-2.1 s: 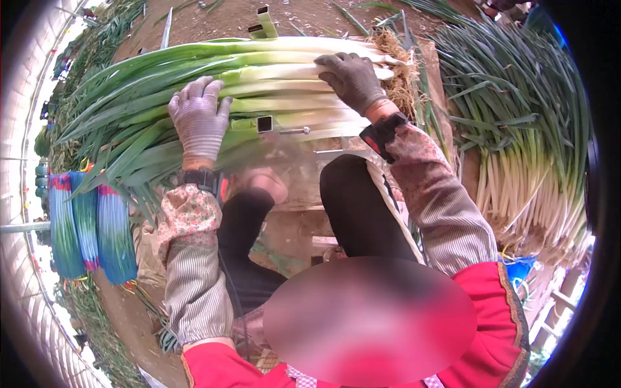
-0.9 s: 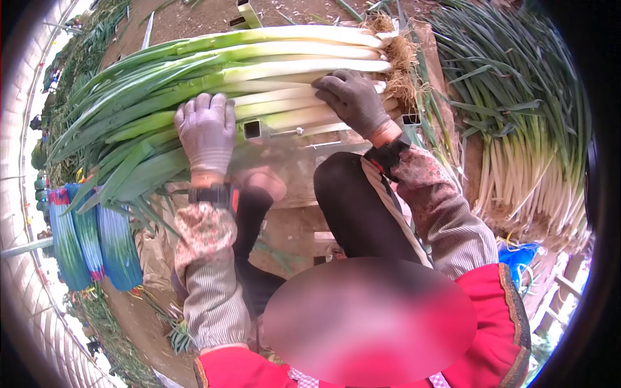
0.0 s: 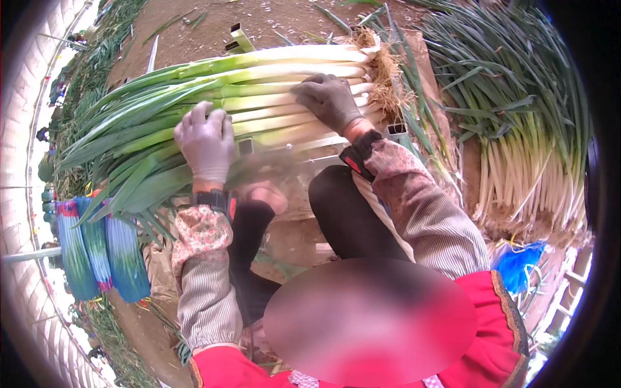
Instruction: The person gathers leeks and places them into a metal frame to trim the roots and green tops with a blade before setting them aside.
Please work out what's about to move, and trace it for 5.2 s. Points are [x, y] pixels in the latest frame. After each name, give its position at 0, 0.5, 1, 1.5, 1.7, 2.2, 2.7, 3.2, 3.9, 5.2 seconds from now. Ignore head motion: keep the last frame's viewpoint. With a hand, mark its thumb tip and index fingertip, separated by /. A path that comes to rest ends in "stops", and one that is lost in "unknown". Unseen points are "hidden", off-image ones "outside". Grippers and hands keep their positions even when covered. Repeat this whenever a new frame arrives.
left hand: [227, 116]/[220, 110] [227, 111]/[220, 106] [225, 108]/[219, 100] [227, 102]/[221, 94] [222, 89]/[214, 76] [224, 92]/[216, 83] [223, 92]/[217, 81] [209, 81]/[200, 69] [147, 87]/[142, 97] [225, 90]/[208, 72]
right hand: [298, 99]/[295, 92] [291, 80]/[291, 69] [293, 66]/[292, 55] [296, 77]/[291, 72] [296, 80]/[291, 76] [288, 58]/[281, 47] [294, 64]/[289, 56] [297, 72]/[295, 68] [299, 67]/[296, 63] [342, 91]/[341, 72]

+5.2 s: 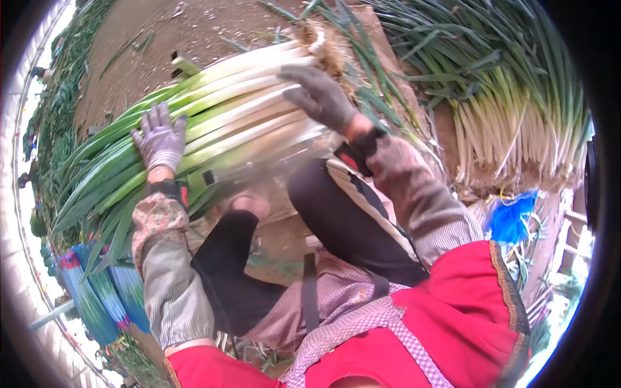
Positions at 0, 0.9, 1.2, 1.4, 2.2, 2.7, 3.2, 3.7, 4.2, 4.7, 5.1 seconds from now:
handful of thin leeks: hidden [516, 108] [516, 108] [516, 108] [411, 112] [397, 129] stops
small bunch of thick leeks: hidden hidden hidden hidden hidden [487, 108] [484, 112] [437, 126] [468, 137] [490, 141] [502, 157]
left hand: [180, 119]/[160, 105] [155, 127]/[147, 111] [150, 128]/[143, 111] [145, 130]/[138, 114] [155, 126]/[146, 110] [150, 127]/[143, 111] [152, 125]/[143, 111] [153, 123]/[144, 110] [156, 122]/[146, 108] [163, 122]/[149, 107] [166, 120]/[152, 106]
right hand: [289, 97]/[284, 77] [491, 134]/[500, 123] [506, 128]/[521, 121] [507, 130]/[524, 123] [425, 178]/[431, 171] [485, 132]/[499, 121] [487, 143]/[497, 132] [435, 165]/[446, 158] [460, 182]/[461, 180] [483, 187]/[479, 188] [488, 220]/[490, 215]

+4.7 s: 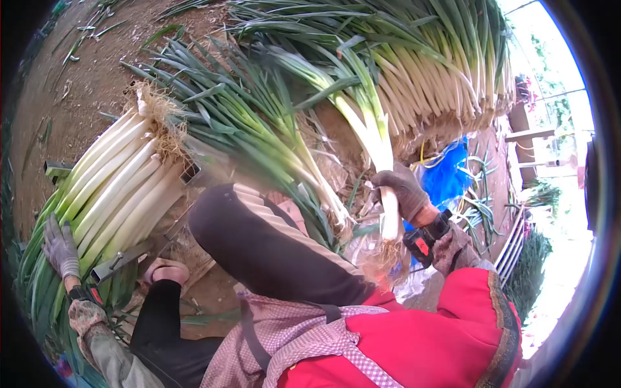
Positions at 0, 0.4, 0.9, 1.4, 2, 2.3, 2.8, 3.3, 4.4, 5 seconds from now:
small bunch of thick leeks: [367, 121] [386, 135] [409, 175] [396, 257] [440, 280] [327, 93] [283, 131] [283, 124] [266, 153] [283, 162]
left hand: [63, 226]/[50, 215] [64, 224]/[51, 213] [66, 221]/[52, 211] [67, 216]/[53, 207] [68, 214]/[54, 205] [65, 218]/[51, 206] [59, 226]/[47, 215] [59, 226]/[48, 215] [67, 224]/[53, 214] [318, 158]/[294, 168]
right hand: [378, 177]/[374, 179] [398, 212]/[396, 207] [420, 249]/[419, 244] [422, 337]/[414, 328] [452, 373]/[441, 318] [335, 151]/[341, 120] [315, 166]/[317, 161] [311, 165]/[320, 158] [308, 214]/[304, 203] [348, 269]/[336, 251]

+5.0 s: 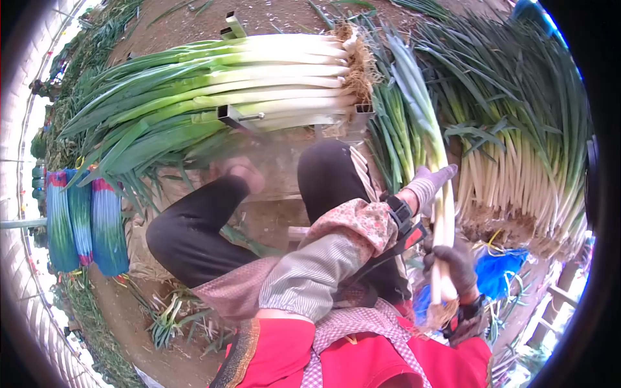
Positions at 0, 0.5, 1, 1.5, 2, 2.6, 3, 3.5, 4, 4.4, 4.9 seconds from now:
small bunch of thick leeks: [434, 150] [447, 102] [212, 86] [183, 75] [138, 73] [208, 88] [232, 79] [217, 84] [217, 93] [208, 95] [216, 95]
left hand: [453, 166]/[425, 166] [463, 64]/[453, 52] [180, 123]/[182, 121] [211, 103]/[209, 93] [77, 137]/[69, 131] [173, 128]/[167, 113] [205, 114]/[202, 97] [223, 115]/[225, 103] [209, 95]/[202, 96] [142, 97]/[137, 102] [177, 100]/[170, 100]
right hand: [437, 248]/[432, 233] [435, 228]/[447, 205] [306, 94]/[297, 76] [316, 63]/[307, 47] [283, 47]/[268, 32] [307, 100]/[298, 82] [286, 100]/[279, 93] [298, 93]/[293, 82] [292, 89]/[298, 87] stops

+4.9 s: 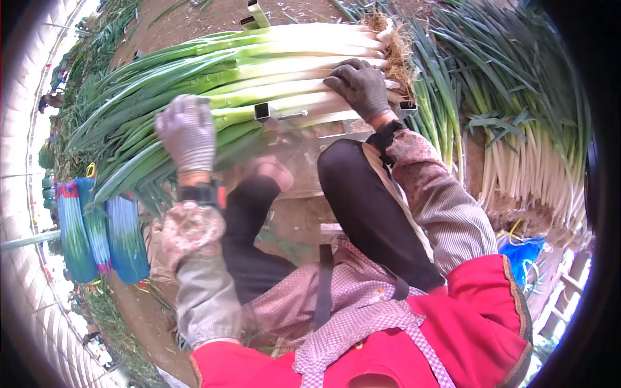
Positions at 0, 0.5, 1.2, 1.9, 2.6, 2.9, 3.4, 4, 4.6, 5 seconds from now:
small bunch of thick leeks: [243, 92] [272, 79] [272, 79] [272, 79] [272, 79] [272, 79] [272, 79] hidden hidden hidden
single long leek: hidden hidden [436, 146] [443, 150] [446, 145] [455, 130] [467, 106] [237, 73] [247, 74] [248, 75]
left hand: [199, 100]/[191, 100] [235, 91]/[224, 97] [222, 93]/[208, 94] [221, 94]/[207, 93] [346, 42]/[338, 33] [476, 138]/[462, 133] [484, 95]/[474, 82] [210, 84]/[198, 80] [243, 84]/[235, 82] [240, 79]/[234, 69]
right hand: [328, 81]/[336, 78] [334, 84]/[339, 80] [440, 189]/[444, 189] [444, 188]/[446, 186] [445, 204]/[449, 203] [458, 204]/[454, 207] [466, 245]/[473, 223] [371, 72]/[361, 63] [333, 57]/[335, 57] [331, 62]/[335, 61]

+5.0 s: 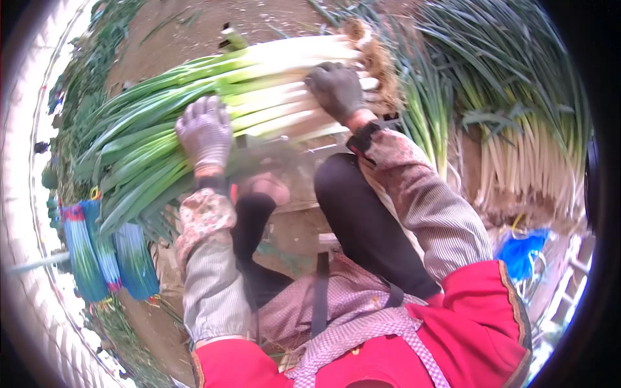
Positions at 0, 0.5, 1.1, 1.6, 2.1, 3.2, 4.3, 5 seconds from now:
single thick leek: hidden [432, 152] [431, 154] [430, 143] [437, 122] [231, 79] [215, 83] [215, 79]
left hand: [221, 107]/[215, 98] [209, 108]/[204, 98] [208, 108]/[203, 98] [211, 105]/[206, 95] [213, 110]/[209, 98] [223, 105]/[217, 97] [204, 97]/[197, 85] [226, 95]/[213, 79]
right hand: [308, 80]/[312, 78] [454, 164]/[454, 165] [446, 185]/[453, 181] [444, 191]/[445, 189] [459, 183]/[447, 188] [290, 69]/[278, 57] [300, 79]/[295, 72] [290, 69]/[288, 52]

